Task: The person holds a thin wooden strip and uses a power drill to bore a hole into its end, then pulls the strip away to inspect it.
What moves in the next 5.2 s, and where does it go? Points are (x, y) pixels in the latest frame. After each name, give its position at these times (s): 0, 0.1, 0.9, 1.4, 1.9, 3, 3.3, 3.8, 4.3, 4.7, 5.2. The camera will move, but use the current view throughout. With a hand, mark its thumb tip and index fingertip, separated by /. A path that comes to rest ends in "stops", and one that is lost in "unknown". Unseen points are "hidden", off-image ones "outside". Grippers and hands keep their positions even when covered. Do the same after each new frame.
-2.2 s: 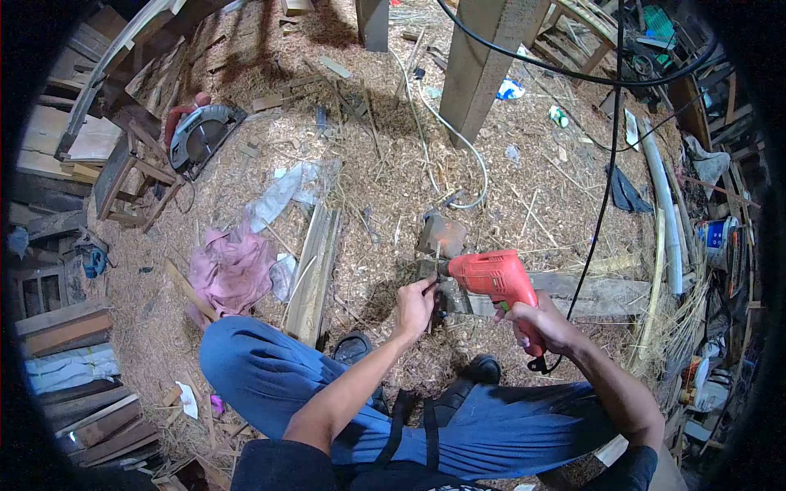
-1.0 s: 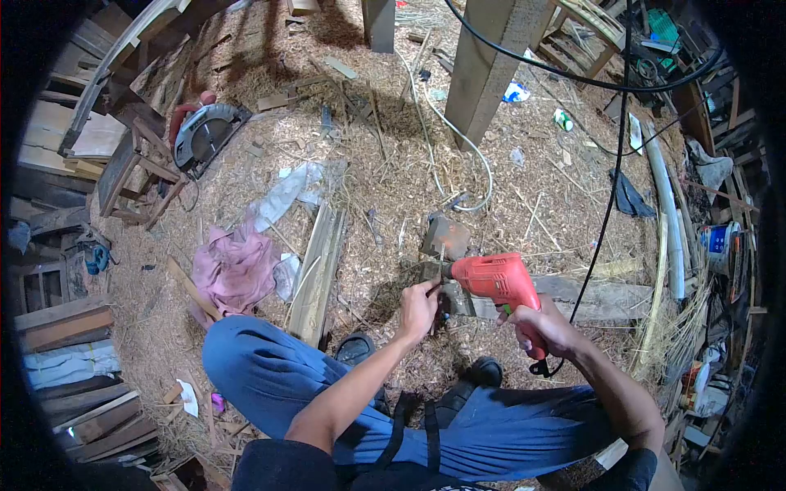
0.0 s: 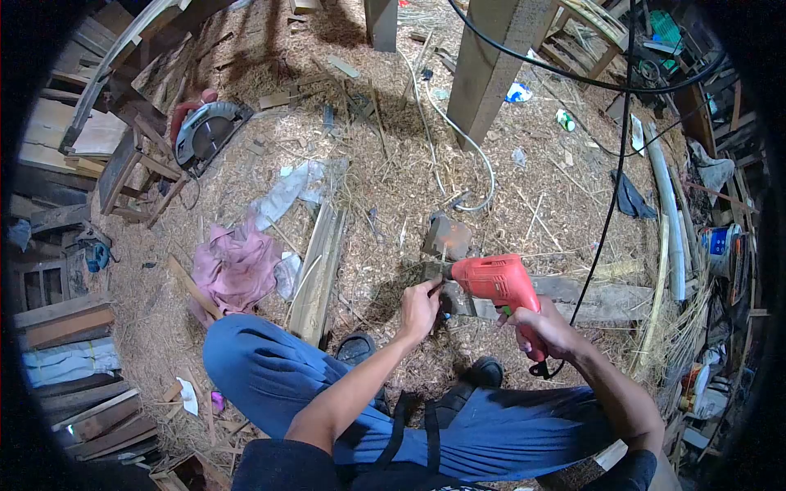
red corded power drill: (502, 281) (502, 281) (504, 280) (503, 281) (496, 275) (488, 271) (491, 273) (497, 278) stops
left hand: (438, 285)/(439, 274) (438, 285)/(439, 272) (435, 286)/(435, 279) (440, 284)/(438, 277) (437, 283)/(432, 283) (438, 286)/(431, 287) (436, 290)/(437, 291) stops
right hand: (514, 315)/(504, 316) (514, 314)/(503, 314) (513, 314)/(505, 313) (512, 314)/(504, 315) (502, 309)/(507, 309) (496, 305)/(500, 307) (499, 306)/(501, 306) (505, 308)/(504, 307) stops

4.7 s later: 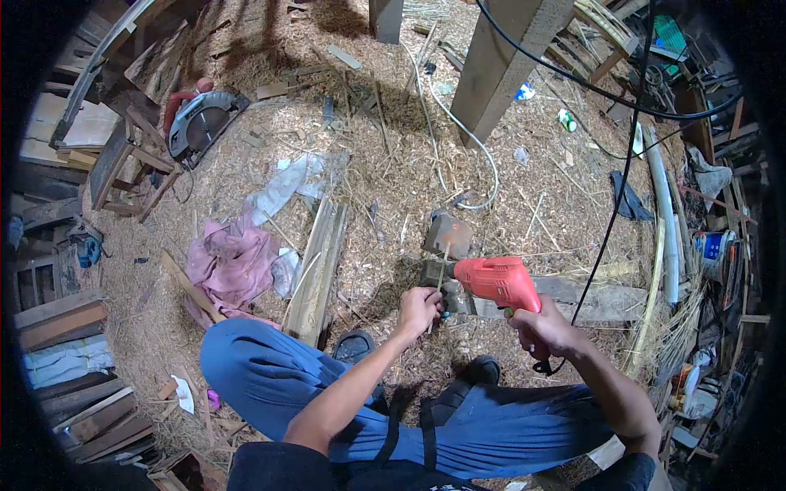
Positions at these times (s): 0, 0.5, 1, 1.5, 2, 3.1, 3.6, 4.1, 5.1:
right hand: (513, 317)/(511, 312) (512, 317)/(510, 310) (511, 312)/(506, 307) (510, 312)/(506, 307) (507, 314)/(503, 309) (527, 324)/(517, 321) (515, 323)/(508, 322) (507, 318)/(504, 321) (502, 314)/(504, 317)

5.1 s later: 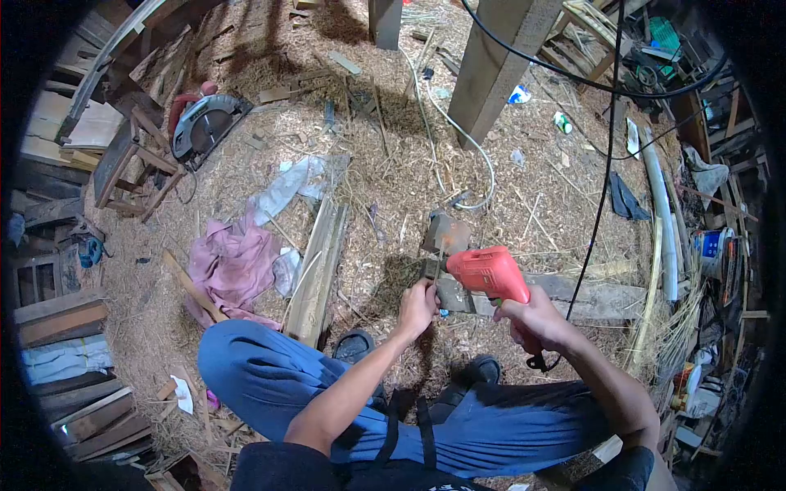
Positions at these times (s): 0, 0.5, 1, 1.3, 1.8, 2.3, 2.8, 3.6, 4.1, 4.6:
red corded power drill: (494, 273) (483, 263) (480, 259) (482, 258) (482, 258) (483, 257) (482, 258) (487, 258) (510, 256) (602, 222)
thin wooden strip: (435, 280) (435, 276) (437, 277) (438, 276) (437, 275) (437, 276) (436, 276) (436, 275) (441, 265) (471, 167)
right hand: (500, 306)/(502, 309) (491, 294)/(496, 298) (488, 293)/(494, 296) (490, 290)/(495, 291) (491, 290)/(495, 294) (492, 289)/(496, 292) (491, 288)/(495, 293) (492, 289)/(493, 293) (517, 292)/(507, 284) (616, 284)/(579, 267)

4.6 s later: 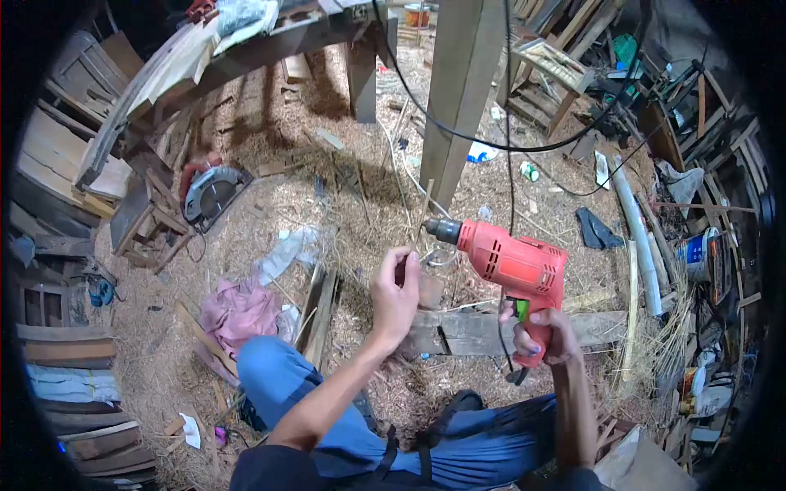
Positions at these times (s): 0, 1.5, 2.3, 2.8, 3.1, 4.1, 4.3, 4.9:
red corded power drill: (522, 268) (502, 284) (492, 271) (489, 271) (490, 273) (476, 310) (469, 324) (471, 325)
thin wooden strip: (415, 241) (412, 249) (416, 248) (427, 249) (428, 250) (421, 322) stops
left hand: (415, 255)/(413, 252) (407, 253)/(407, 256) (411, 261)/(411, 254) (418, 263)/(431, 266) (419, 265)/(433, 267) (421, 327)/(422, 326) (422, 331)/(422, 331) (422, 330)/(419, 322)
right hand: (536, 315)/(507, 305) (503, 337)/(494, 306) (488, 322)/(475, 307) (483, 319)/(472, 305) (483, 320)/(473, 306) (485, 339)/(475, 340) (480, 351)/(473, 352) (480, 350)/(472, 351)

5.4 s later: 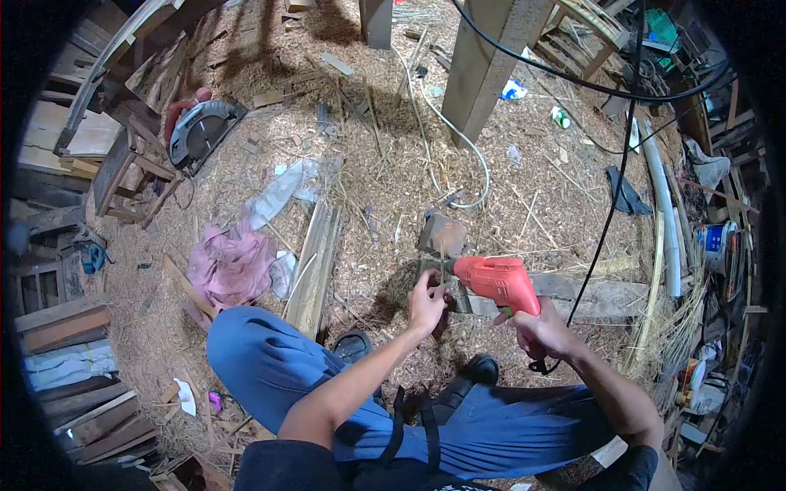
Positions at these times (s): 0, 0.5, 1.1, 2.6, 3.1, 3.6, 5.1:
red corded power drill: (504, 281) (503, 282) (502, 283) (486, 270) stops
left hand: (442, 284)/(438, 271) (443, 283)/(438, 269) (441, 284)/(438, 270) (442, 289)/(447, 297) stops
right hand: (514, 317)/(504, 317) (513, 320)/(504, 311) (512, 317)/(503, 317) (494, 304)/(497, 308) (499, 306)/(502, 305) (500, 304)/(501, 300) (500, 302)/(496, 298)

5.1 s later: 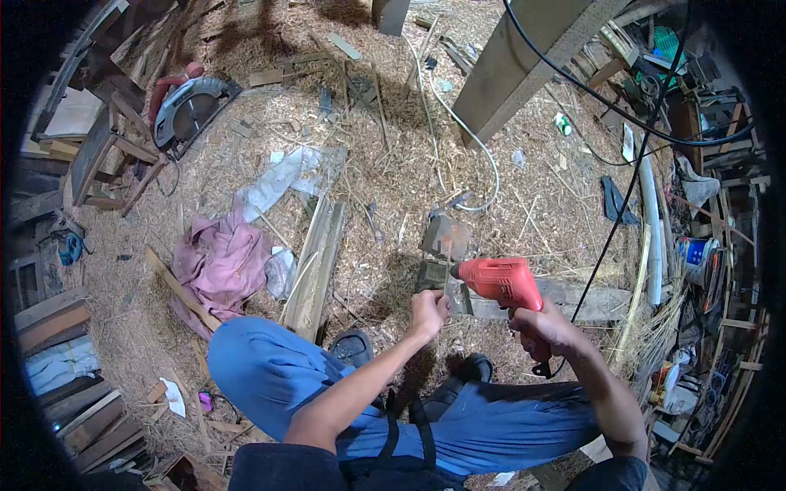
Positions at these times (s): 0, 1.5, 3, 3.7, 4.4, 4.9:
red corded power drill: (506, 281) (525, 282) (567, 285) (563, 285) (565, 286) (536, 296)
thin wooden strip: (445, 286) (452, 282) (457, 227) (460, 226) (456, 225) (447, 271)
left hand: (445, 293)/(448, 300) (449, 288)/(452, 293) (461, 243)/(465, 225) (463, 246)/(463, 221) (461, 247)/(456, 225) (448, 283)/(446, 285)
right hand: (513, 314)/(508, 309) (535, 320)/(523, 313) (569, 347)/(554, 326) (566, 353)/(549, 319) (564, 347)/(549, 332) (542, 335)/(531, 332)

